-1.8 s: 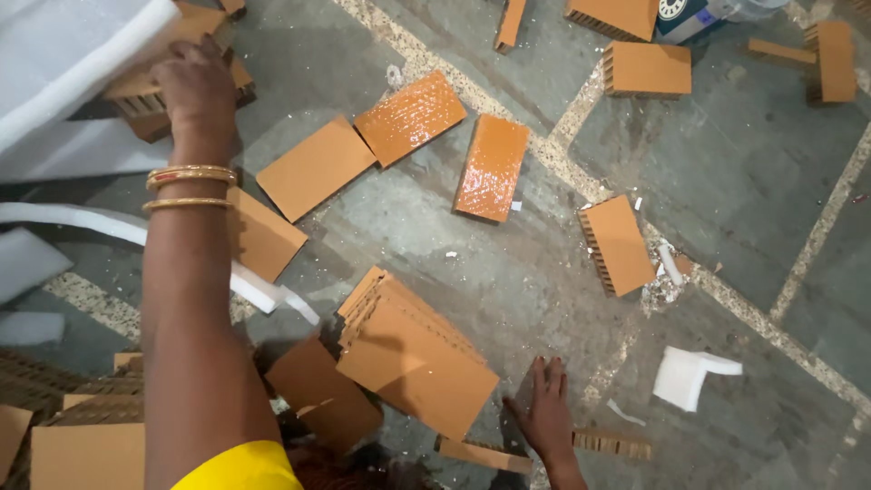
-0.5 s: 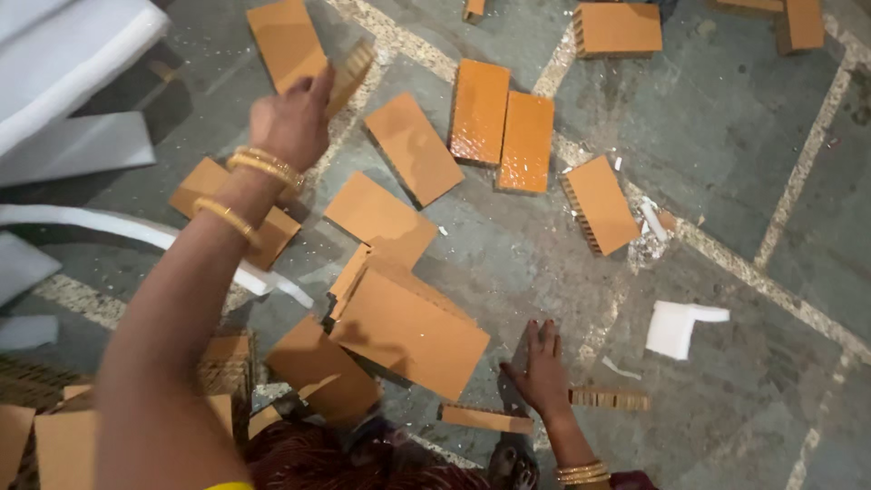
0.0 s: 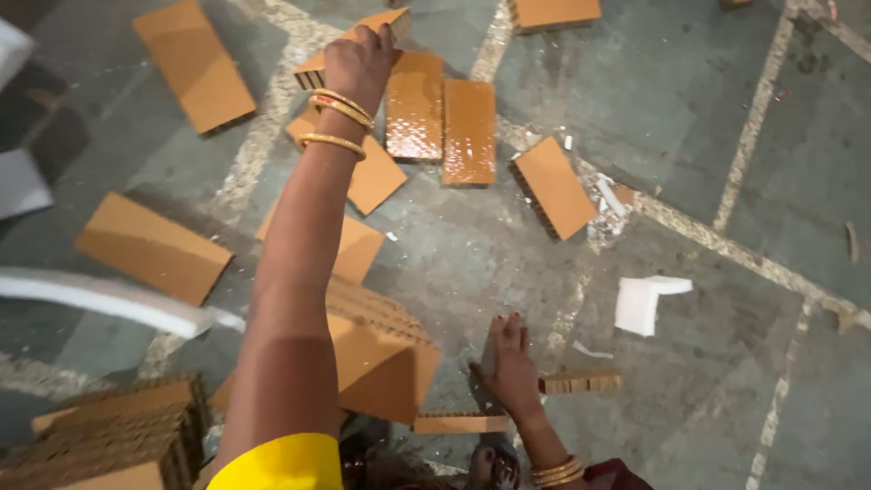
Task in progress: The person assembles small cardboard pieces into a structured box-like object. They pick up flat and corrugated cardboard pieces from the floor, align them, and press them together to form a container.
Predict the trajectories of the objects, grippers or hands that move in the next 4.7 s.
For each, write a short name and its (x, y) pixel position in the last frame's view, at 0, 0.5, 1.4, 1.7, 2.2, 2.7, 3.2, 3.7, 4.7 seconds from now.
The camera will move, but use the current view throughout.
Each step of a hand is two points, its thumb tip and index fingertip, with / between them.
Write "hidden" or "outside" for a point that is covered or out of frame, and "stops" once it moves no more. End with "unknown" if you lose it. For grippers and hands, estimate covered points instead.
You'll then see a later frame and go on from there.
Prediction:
plain honeycomb cardboard panel: (351, 49) (480, 157) (392, 154) (317, 144) (368, 153) (66, 185) (327, 188) (604, 288) (614, 299)
small glue-coated cardboard panel: (415, 106) (478, 214) (585, 319) stops
small glue-coated cardboard panel: (468, 132) (530, 230) (637, 321) stops
small plain cardboard panel: (554, 188) (597, 214) (670, 244) stops
plain rectangular cardboard panel: (357, 163) (357, 163) (451, 230) (519, 282) stops
plain rectangular cardboard panel: (347, 245) (347, 245) (382, 245) (441, 265) stops
left hand: (388, 53)/(379, 21) (451, 171)/(463, 146) (364, 175)/(368, 144) (317, 171)/(312, 155) (347, 182)/(358, 148) (113, 210)/(100, 203) (300, 188)/(314, 139) (565, 328)/(564, 265) (456, 334)/(452, 322)
right hand: (472, 365)/(498, 316) (476, 361)/(496, 314) (495, 354)/(499, 332) (494, 355)/(499, 335) (495, 350)/(499, 330) (489, 354)/(491, 333) (490, 344)/(495, 322) (614, 306)/(615, 275) (620, 322)/(641, 307)

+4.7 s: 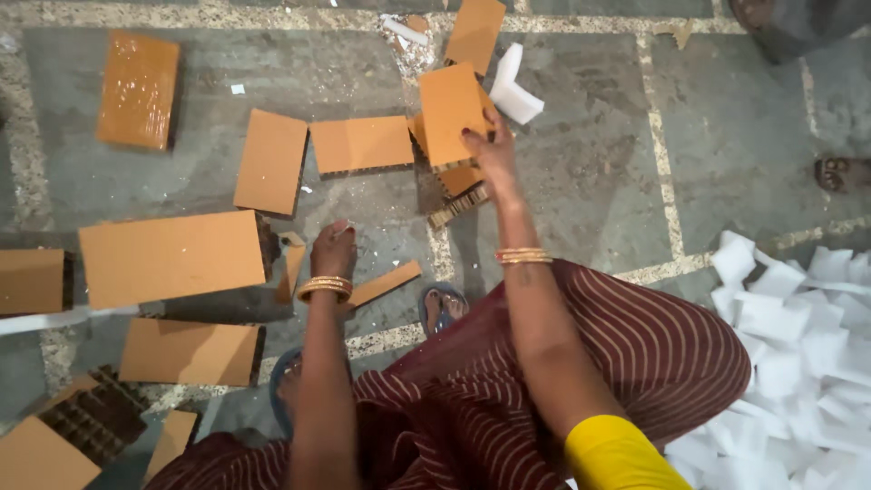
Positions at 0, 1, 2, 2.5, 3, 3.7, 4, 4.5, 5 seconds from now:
plain honeycomb cardboard panel: (453, 116) (522, 90) (378, 125) (433, 135) (512, 45) (488, 5) (443, 69) (447, 115) (312, 110)
small plain cardboard panel: (475, 33) (475, 33) (475, 33) (475, 33) (475, 33) (471, 50) (437, 115) (415, 137) (356, 160)
plain rectangular cardboard panel: (362, 144) (362, 144) (362, 144) (332, 192) (332, 193) (333, 192) (332, 197) stops
left hand: (351, 229)/(347, 223) (358, 249)/(350, 242) (368, 234)/(357, 227) (346, 229)/(313, 213) (377, 237)/(334, 204) (380, 239)/(337, 210) (376, 245)/(333, 212) (370, 247)/(329, 213) (373, 245)/(336, 213)
right hand: (466, 130)/(482, 110) (535, 121)/(539, 93) (413, 152)/(397, 122) (455, 139)/(455, 112) (536, 62)/(540, 34) (507, 55)/(502, 17) (471, 92)/(458, 63) (480, 143)/(468, 115) (371, 127)/(340, 96)

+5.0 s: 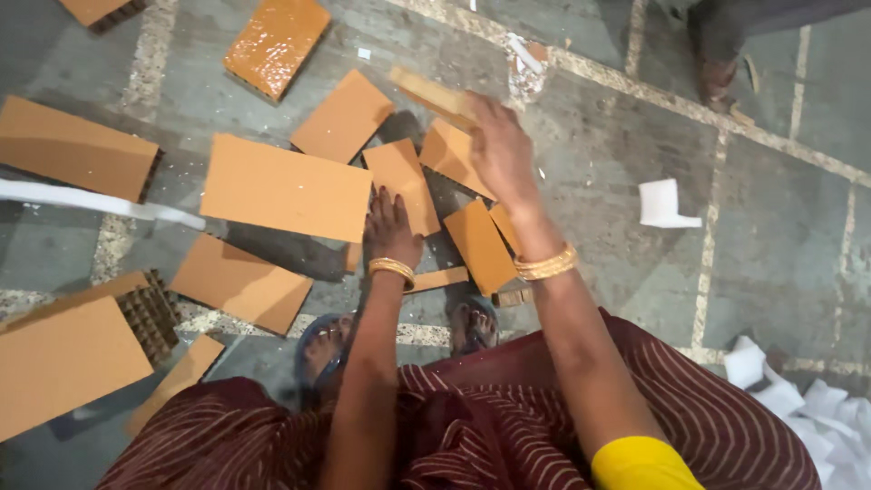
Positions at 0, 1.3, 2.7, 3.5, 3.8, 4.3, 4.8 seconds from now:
plain honeycomb cardboard panel: (435, 97) (419, 40) (407, 195) (416, 187) (445, 157) (453, 161) (421, 163)
large glue-coated cardboard panel: (276, 45) (383, 62) (387, 84) (455, 88) (472, 136) (474, 155) (441, 160)
plain rectangular cardboard panel: (401, 186) (402, 186) (387, 177) stops
left hand: (418, 238)/(395, 197) (427, 237)/(396, 194) (392, 192)/(416, 192) (405, 182)/(422, 179) (438, 153)/(449, 140) (460, 152)/(466, 139) (424, 162)/(435, 152)
right hand: (482, 130)/(467, 92) (477, 73)/(456, 40) (431, 134)/(445, 80) (473, 97)/(467, 90) (486, 154)/(490, 128) (482, 174)/(488, 143) (455, 187)/(462, 153)

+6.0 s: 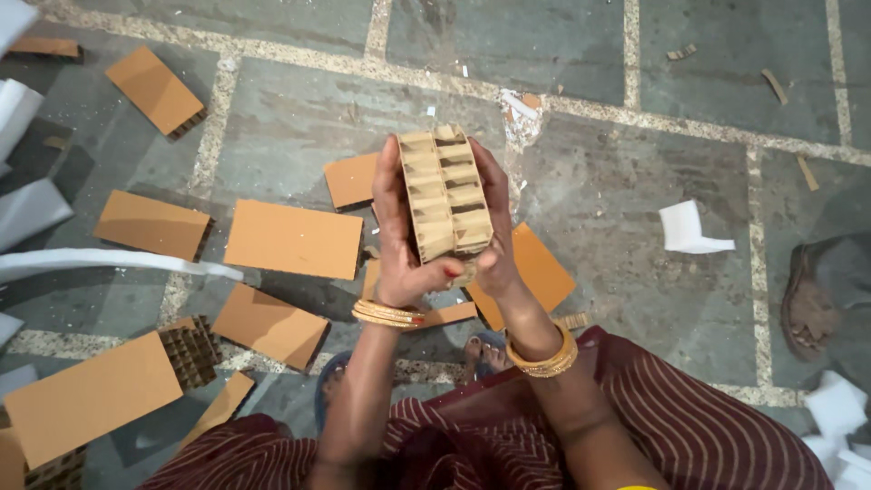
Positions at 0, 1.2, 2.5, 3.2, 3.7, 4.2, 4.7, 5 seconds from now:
plain honeycomb cardboard panel: (426, 196) (401, 225) (410, 207) (405, 211) (399, 200) (377, 196) (407, 191) (383, 181)
large glue-coated cardboard panel: (463, 191) (427, 222) (433, 205) (426, 205) (401, 192) (373, 192) (407, 188) (382, 177)
left hand: (465, 265)/(390, 148) (405, 184)/(385, 154) (412, 203)/(408, 174) (384, 192)/(410, 184) (351, 195)/(388, 177) (348, 208)/(382, 183) (343, 200)/(382, 183) (357, 199)/(358, 168)
right hand: (485, 255)/(477, 146) (442, 205)/(431, 160) (439, 193)/(429, 170) (449, 182)/(427, 178) (468, 169)/(434, 153) (475, 173)/(434, 142) (449, 180)/(453, 135) (432, 199)/(443, 150)

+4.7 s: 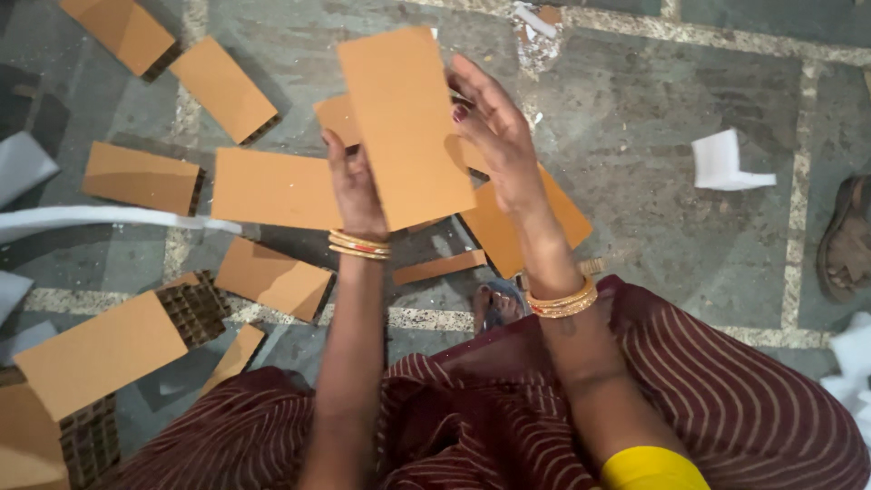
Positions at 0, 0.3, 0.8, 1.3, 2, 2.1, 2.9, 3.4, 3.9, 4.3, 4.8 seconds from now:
plain honeycomb cardboard panel: (406, 129) (377, 117) (297, 182) (275, 187) stops
large glue-coated cardboard panel: (406, 125) (376, 113) (296, 177) (275, 184) stops
small glue-coated cardboard panel: (495, 234) (495, 234) (495, 234) (495, 234) (495, 234) (495, 234) (495, 234) (495, 234) (496, 225) (500, 207) (465, 246)
plain rectangular cardboard panel: hidden hidden (407, 184) (407, 184) (407, 184) (411, 171) (428, 154) (440, 163) (433, 171) (422, 161) (457, 187)
left hand: (339, 141)/(381, 120) (353, 140)/(352, 104) (114, 220)/(78, 187) (104, 197)/(94, 149) (433, 202)/(409, 188) (423, 206)/(397, 190) (401, 175)/(398, 169) (422, 167)/(443, 166) (425, 158)/(439, 146) (425, 147)/(430, 136) (472, 168)/(483, 152)
right hand: (454, 114)/(459, 58) (436, 137)/(448, 78) (368, 180)/(363, 144) (349, 171)/(350, 138) (526, 200)/(536, 196) (519, 192)/(527, 188) (451, 179)/(458, 162) (492, 186)/(492, 176) (494, 280)/(528, 215) (525, 236)/(548, 167) (524, 234)/(517, 148)

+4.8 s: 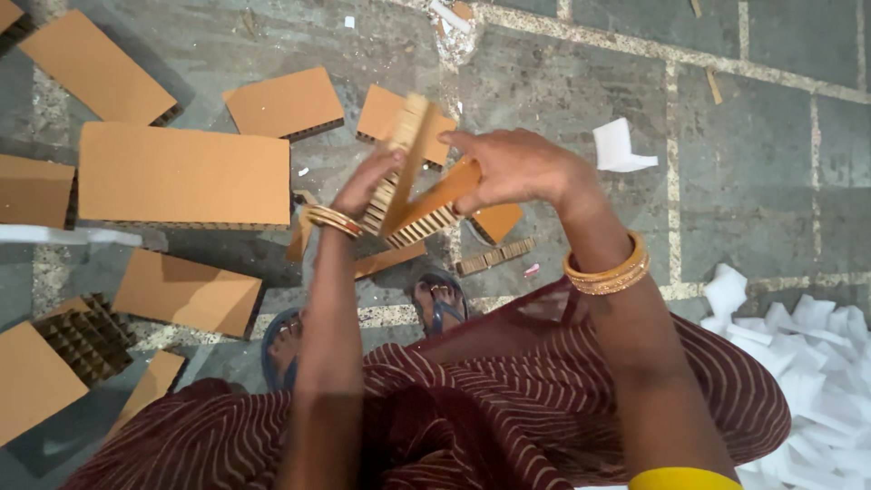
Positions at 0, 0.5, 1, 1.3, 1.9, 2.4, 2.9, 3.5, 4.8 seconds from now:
small glue-coated cardboard panel: (437, 203) (463, 177) (425, 130) (423, 120) (411, 123) (410, 120) (474, 73) (438, 73) (434, 85)
plain rectangular cardboard panel: (400, 163) (425, 163) (390, 132) (389, 126) (380, 128) (383, 121) (454, 61) (411, 47) (404, 60)
left hand: (400, 155)/(408, 140) (416, 157)/(436, 154) (383, 124)/(409, 114) (400, 121)/(424, 116) (398, 126)/(415, 116) (394, 136)/(409, 119) (445, 180)/(377, 66) (401, 163)/(394, 106) (400, 175)/(405, 130)
right hand: (462, 214)/(446, 131) (459, 98)/(496, 58) (425, 147)/(448, 107) (430, 139)/(444, 101) (425, 147)/(436, 103) (417, 153)/(424, 101) (439, 142)/(450, 53) (432, 168)/(439, 65) (431, 166)/(442, 72)

